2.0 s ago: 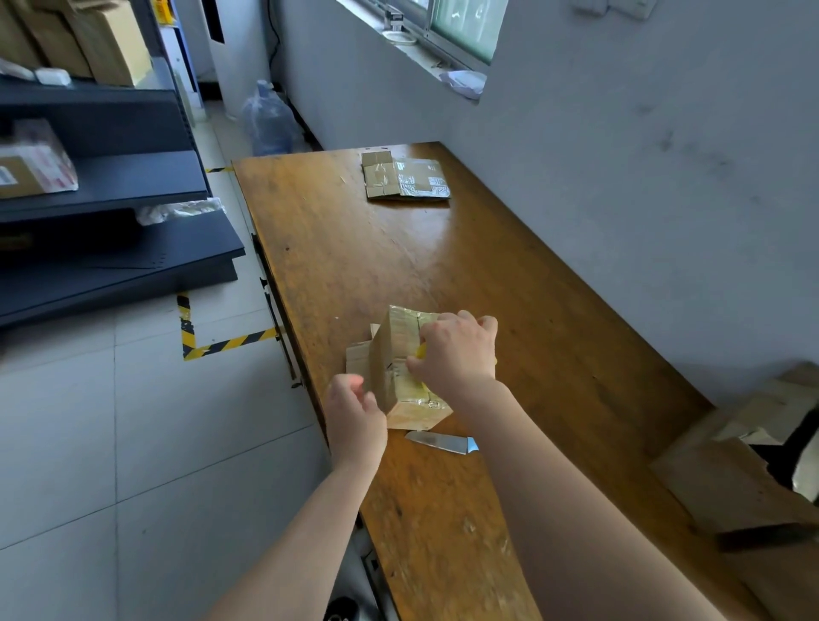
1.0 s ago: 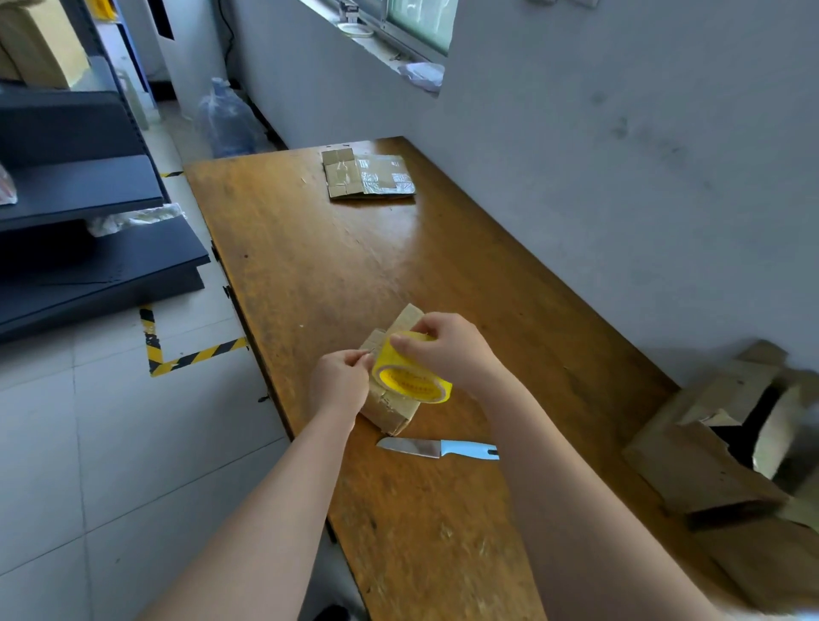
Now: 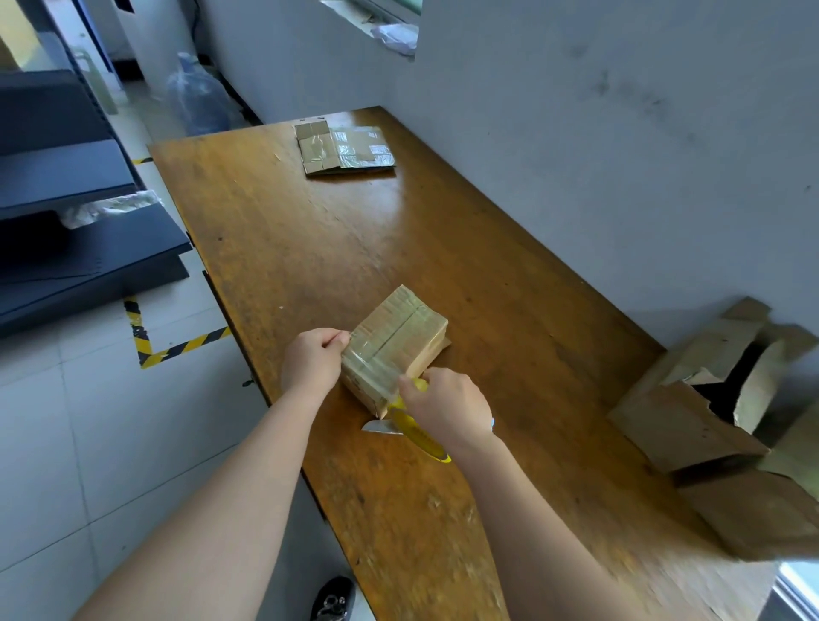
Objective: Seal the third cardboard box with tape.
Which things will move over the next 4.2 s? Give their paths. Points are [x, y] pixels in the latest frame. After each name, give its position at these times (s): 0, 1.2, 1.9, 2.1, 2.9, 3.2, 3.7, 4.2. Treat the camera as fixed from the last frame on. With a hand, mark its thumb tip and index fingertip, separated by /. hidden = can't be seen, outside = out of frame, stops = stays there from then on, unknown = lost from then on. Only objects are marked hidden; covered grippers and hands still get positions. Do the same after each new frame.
small cardboard box: [395, 351] [370, 324] [374, 329] [375, 329] [377, 319] [377, 319] [377, 319] [370, 306]
yellow tape roll: [420, 423] [354, 393] [357, 419] [356, 420] [353, 401] stops
blue-handled knife: [383, 428] [383, 428] [383, 428] [383, 428] [383, 428] [383, 428] [431, 404] [337, 329]
left hand: [339, 330]/[346, 331] [322, 352]/[327, 329] [325, 350]/[333, 326] [339, 358]/[335, 329] [325, 358]/[321, 324] [349, 369]/[337, 365] [347, 363]/[332, 354] [349, 360]/[335, 354]
right hand: [405, 373]/[426, 405] [342, 383]/[361, 366] [350, 375]/[352, 389] [346, 372]/[350, 390] [349, 372]/[354, 375] [410, 392]/[406, 387] [457, 414]/[454, 401] [366, 345]/[361, 305]

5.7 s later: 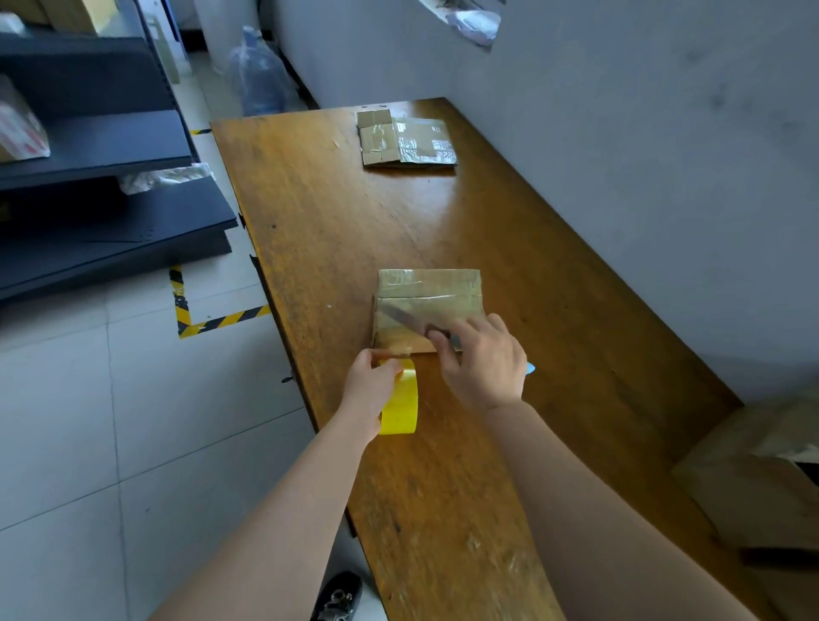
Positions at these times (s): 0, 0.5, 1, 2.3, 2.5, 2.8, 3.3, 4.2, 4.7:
small cardboard box: [429, 309] [428, 311] [422, 313] [415, 302] [419, 306] [417, 307] [412, 319] [397, 339] [397, 339]
yellow tape roll: [398, 397] [397, 404] [393, 405] [375, 395] [373, 394] [365, 388] [366, 376] [359, 362] [366, 368]
blue-handled knife: [442, 335] [445, 364] [495, 344] [434, 437] stops
left hand: [397, 358]/[395, 353] [395, 361]/[389, 356] [398, 361]/[387, 356] [386, 359]/[380, 350] [385, 360]/[380, 350] [376, 352]/[372, 343] [372, 343]/[372, 332] [357, 328]/[353, 304] [351, 343]/[288, 282]
right hand: [435, 330]/[447, 340] [438, 354]/[446, 362] [436, 341]/[439, 352] [381, 328]/[392, 289] [369, 323]/[393, 290] [362, 324]/[393, 279] [421, 339]/[436, 281] [356, 310]/[355, 303] [375, 323]/[362, 328]

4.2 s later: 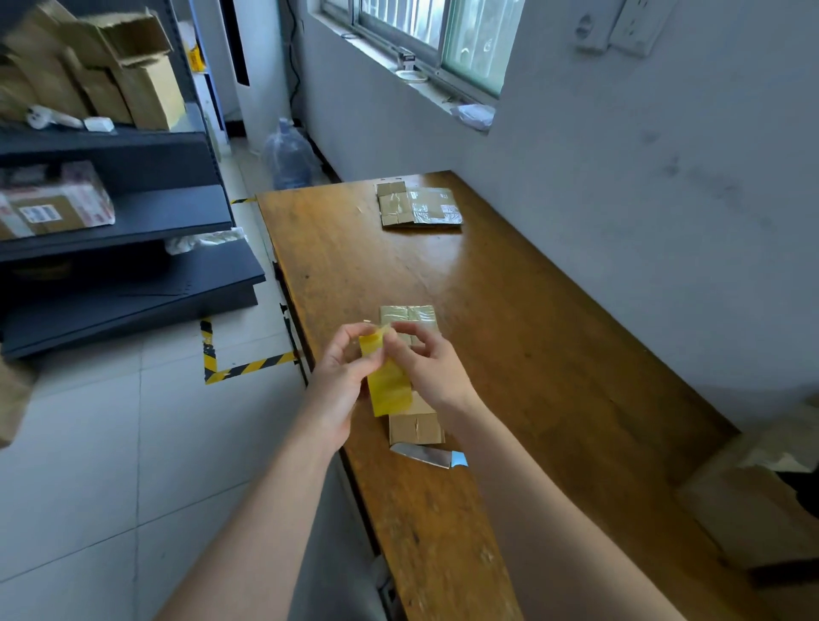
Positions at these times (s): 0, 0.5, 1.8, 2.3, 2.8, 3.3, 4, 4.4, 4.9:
small cardboard box: [412, 371] [412, 371] [412, 371] [412, 371] [412, 371] [412, 371] [412, 371] [419, 364] [438, 366]
yellow tape roll: [386, 373] [393, 375] [419, 343] [422, 355] [426, 365] [429, 368] [432, 369] [435, 366] [459, 351]
left hand: [385, 344]/[383, 326] [381, 354]/[335, 308] [356, 340]/[358, 341] [369, 377]/[371, 377] [375, 383]/[377, 382] [386, 380]/[385, 383] [412, 411]/[389, 374] [396, 355]/[392, 343] [408, 349]/[412, 336]
right hand: [385, 330]/[383, 327] [400, 338]/[391, 342] [396, 306]/[428, 331] [397, 328]/[425, 338] [401, 333]/[423, 340] [407, 333]/[424, 338] [410, 336]/[425, 340] [413, 328]/[431, 335] [441, 319]/[477, 344]

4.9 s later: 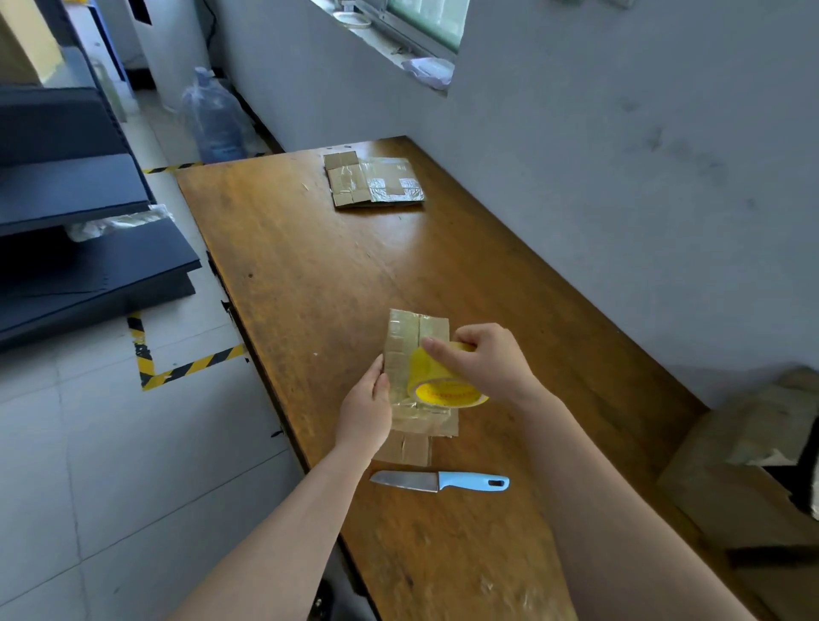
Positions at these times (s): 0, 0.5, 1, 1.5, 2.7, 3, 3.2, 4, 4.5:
small cardboard box: [416, 378] [425, 380] [427, 380] [390, 336] [388, 331] stops
yellow tape roll: [447, 376] [493, 404] [483, 411] [398, 395] [382, 401] stops
blue-handled knife: [440, 480] [440, 480] [440, 480] [440, 480] [440, 480] [440, 480] [440, 480] [450, 387] [421, 358]
left hand: [382, 368]/[385, 348] [391, 367]/[393, 347] [405, 362]/[399, 345] [367, 356]/[366, 342] [365, 360]/[362, 332] [350, 372]/[341, 335] [382, 377]/[363, 376] [390, 373]/[367, 370] [386, 372]/[362, 368]
right hand: [422, 339]/[467, 366] [460, 363]/[482, 377] [457, 374]/[474, 391] [401, 371]/[397, 383] [378, 378]/[377, 390] [376, 374]/[375, 382] [406, 391]/[402, 397] [449, 386]/[445, 385] [425, 356]/[410, 357]

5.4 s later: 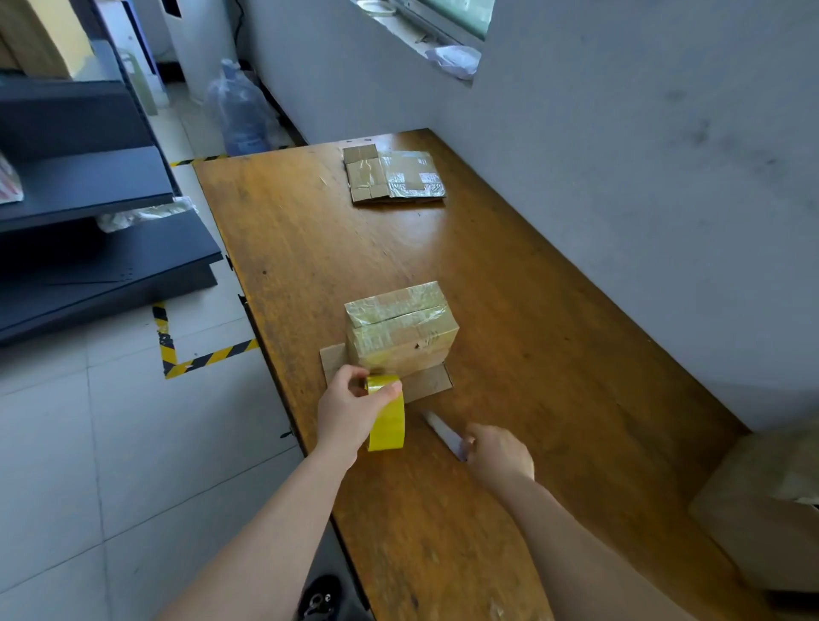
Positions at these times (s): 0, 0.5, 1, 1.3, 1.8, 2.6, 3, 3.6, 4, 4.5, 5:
small cardboard box: [401, 334] [396, 328] [398, 332] [399, 331] [397, 333] [397, 333] [397, 333] [394, 334] [391, 331] [399, 291] [405, 323]
yellow tape roll: [385, 414] [382, 411] [385, 417] [382, 424] [382, 427] [384, 437] [384, 451] stops
left hand: [397, 378]/[372, 373] [394, 376]/[373, 369] [400, 387]/[376, 377] [398, 396]/[374, 385] [407, 415]/[384, 393] [383, 416]/[377, 398] [406, 475]/[401, 466] [380, 354]/[363, 284] [375, 297]/[333, 282] [368, 304]/[362, 283] [363, 331]/[356, 319]
right hand: [464, 439]/[464, 444] [365, 355]/[370, 307] [377, 360]/[379, 331] [383, 356]/[374, 317] [383, 384]/[388, 393] [412, 437]/[416, 421] [421, 388]/[422, 382] [400, 320]/[446, 298] [408, 314]/[457, 292] [434, 293]/[455, 303] [425, 331]/[447, 339]

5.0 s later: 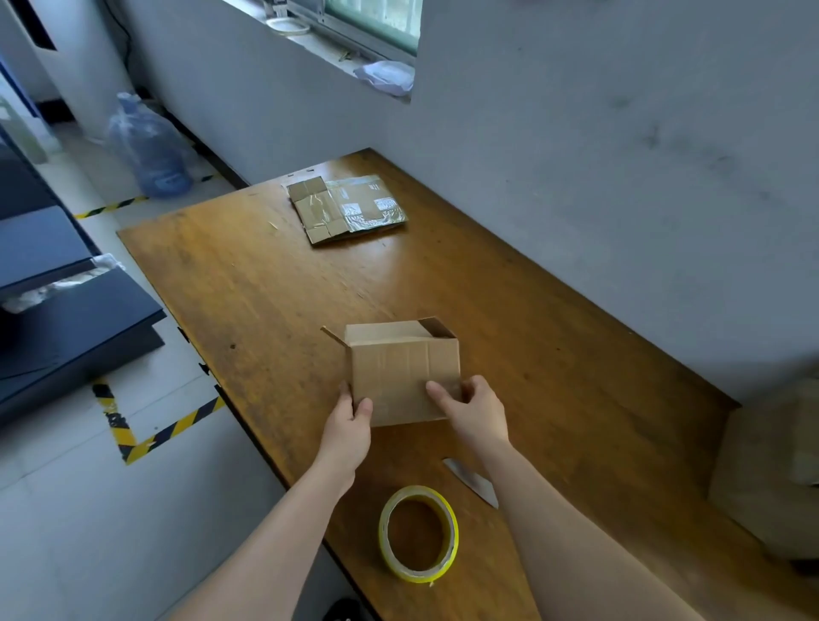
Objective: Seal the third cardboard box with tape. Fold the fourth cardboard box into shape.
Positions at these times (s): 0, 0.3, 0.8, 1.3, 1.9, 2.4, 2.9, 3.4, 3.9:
small cardboard box: [403, 374] [406, 369] [437, 372] [527, 405] [648, 421] [693, 411] [700, 408] [705, 402] [705, 402]
left hand: [364, 397]/[350, 381] [373, 393]/[363, 373] [414, 406]/[404, 367] [521, 427]/[513, 387] [637, 414]/[648, 385] [673, 405]/[701, 366] [668, 401]/[703, 366] [570, 370]/[573, 344] [344, 287]/[347, 257]
right hand: [430, 384]/[452, 384] [433, 379]/[458, 377] [472, 404]/[495, 368] [554, 456]/[566, 408] [695, 467]/[698, 430] [744, 440]/[728, 425] [746, 442]/[744, 423] [637, 422]/[660, 387] [421, 332]/[443, 287]

